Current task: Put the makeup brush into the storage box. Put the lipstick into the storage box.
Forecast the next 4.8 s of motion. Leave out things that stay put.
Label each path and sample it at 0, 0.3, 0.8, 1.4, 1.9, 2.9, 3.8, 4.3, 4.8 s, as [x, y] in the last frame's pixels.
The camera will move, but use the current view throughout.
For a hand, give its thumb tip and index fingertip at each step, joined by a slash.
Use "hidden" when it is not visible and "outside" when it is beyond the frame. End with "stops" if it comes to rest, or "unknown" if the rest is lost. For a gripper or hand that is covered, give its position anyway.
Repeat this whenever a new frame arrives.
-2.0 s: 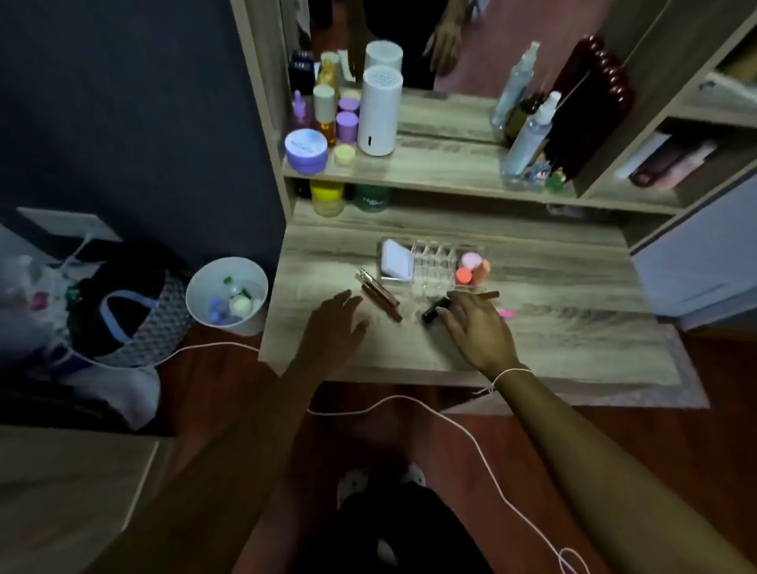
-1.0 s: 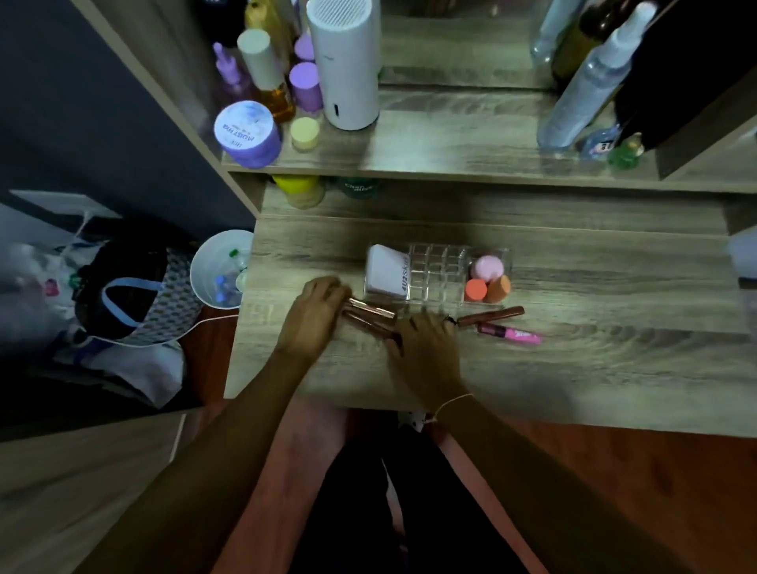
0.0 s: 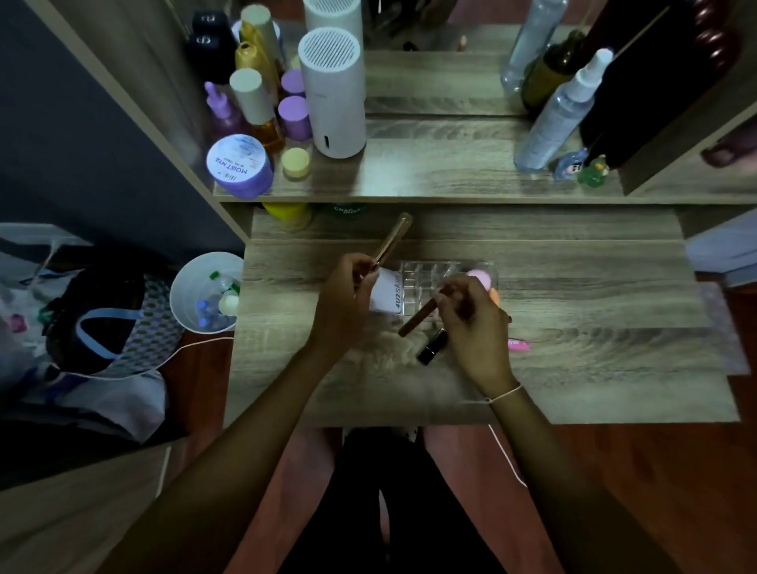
shiny gold makeup brush: [390, 243] [391, 248] [381, 258] [410, 246] [415, 260] stops
slim brown makeup brush: [422, 314] [455, 297] [449, 272] [434, 263] [435, 259] [437, 270] stops
black lipstick: [433, 347] [433, 347] [433, 347] [433, 347] [433, 347] [433, 347] [436, 344] [430, 342] [412, 280]
pink lip gloss tube: [515, 344] [515, 344] [515, 344] [515, 344] [515, 344] [515, 344] [496, 342] [475, 351] [493, 290]
left hand: [373, 272]/[371, 261] [374, 252]/[373, 239] [384, 263]/[378, 246] [414, 253]/[410, 232] [417, 267]/[419, 246] [418, 273]/[408, 227] [446, 354]/[438, 327] [433, 350]/[433, 323] [420, 289]/[416, 272]
right hand: [439, 296]/[441, 281] [458, 268]/[455, 248] [445, 280]/[442, 270] [436, 270]/[436, 246] [431, 269]/[431, 243] [475, 288]/[482, 252] [509, 356]/[508, 337] [486, 359]/[488, 340] [471, 298]/[491, 286]

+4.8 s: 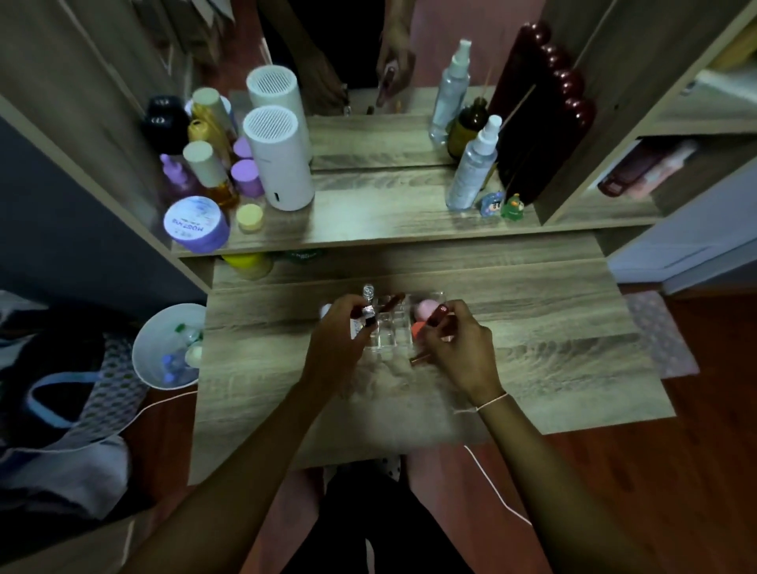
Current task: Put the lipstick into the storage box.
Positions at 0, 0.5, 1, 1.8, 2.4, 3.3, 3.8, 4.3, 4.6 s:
pink lip gloss tube: [439, 317] [422, 297] [408, 298] [401, 297] stops
reddish-brown makeup pencil: [423, 357] [423, 357] [423, 357] [423, 357] [435, 354] [429, 370] [407, 348] [414, 323] [411, 321]
left hand: [374, 323]/[369, 307] [368, 321]/[366, 304] [365, 327]/[367, 312] [370, 346]/[373, 332] [385, 404]/[385, 384] [379, 410]/[381, 381] [379, 411]/[382, 377] [376, 388]/[376, 356] [377, 392]/[372, 354]
right hand: [421, 327]/[438, 314] [408, 305]/[418, 293] [408, 308]/[405, 293] [457, 305]/[456, 292] [449, 372]/[452, 344] [432, 380]/[428, 358] [420, 366]/[424, 360] [416, 328]/[417, 316] [401, 315]/[401, 303]

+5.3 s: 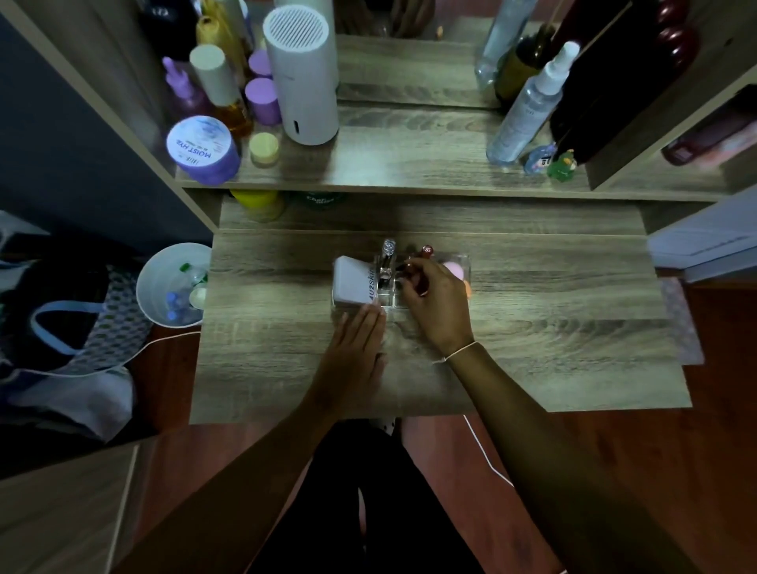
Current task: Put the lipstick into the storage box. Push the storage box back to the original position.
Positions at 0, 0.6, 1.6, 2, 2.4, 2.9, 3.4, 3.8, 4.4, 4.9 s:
left hand: [384, 355]/[381, 313] [384, 353]/[381, 314] [395, 298]/[387, 253] [391, 294]/[382, 249] [393, 297]/[384, 251] [385, 297]/[372, 251] [384, 313]/[371, 269] [360, 316]/[307, 270] [365, 309]/[326, 268] [364, 310]/[331, 268]
right hand: [405, 279]/[406, 265] [427, 275]/[438, 245] [417, 251]/[411, 236] [415, 252]/[410, 238] [418, 255]/[414, 240] [429, 264]/[427, 240] [433, 270]/[439, 231] [439, 321]/[502, 283] [428, 310]/[473, 277] [429, 310]/[469, 280]

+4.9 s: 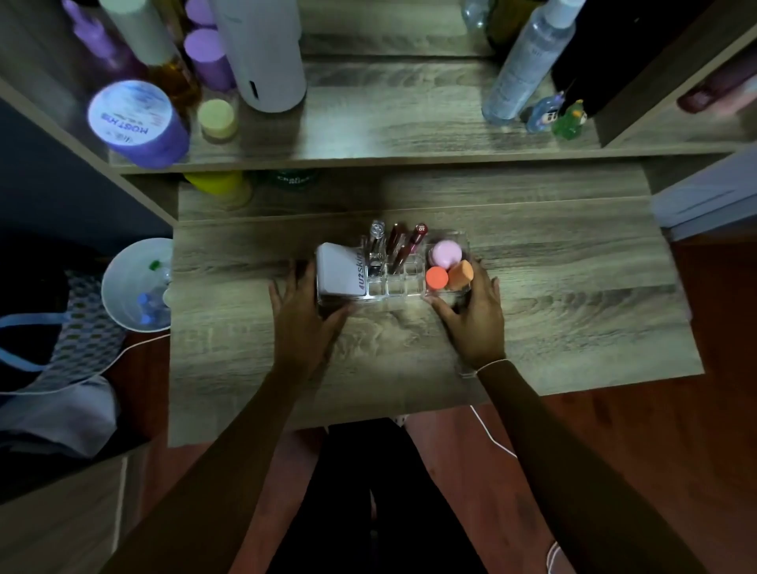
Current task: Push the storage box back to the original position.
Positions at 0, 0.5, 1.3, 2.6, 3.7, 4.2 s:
left hand: [355, 301]/[314, 257] [356, 298]/[319, 256] [431, 291]/[397, 249] [538, 275]/[502, 238] [540, 259]/[510, 228] [540, 259]/[507, 227]
right hand: [427, 295]/[468, 259] [432, 295]/[471, 257] [508, 294]/[543, 258] [622, 272]/[634, 259] [618, 257]/[636, 241] [622, 255]/[640, 238]

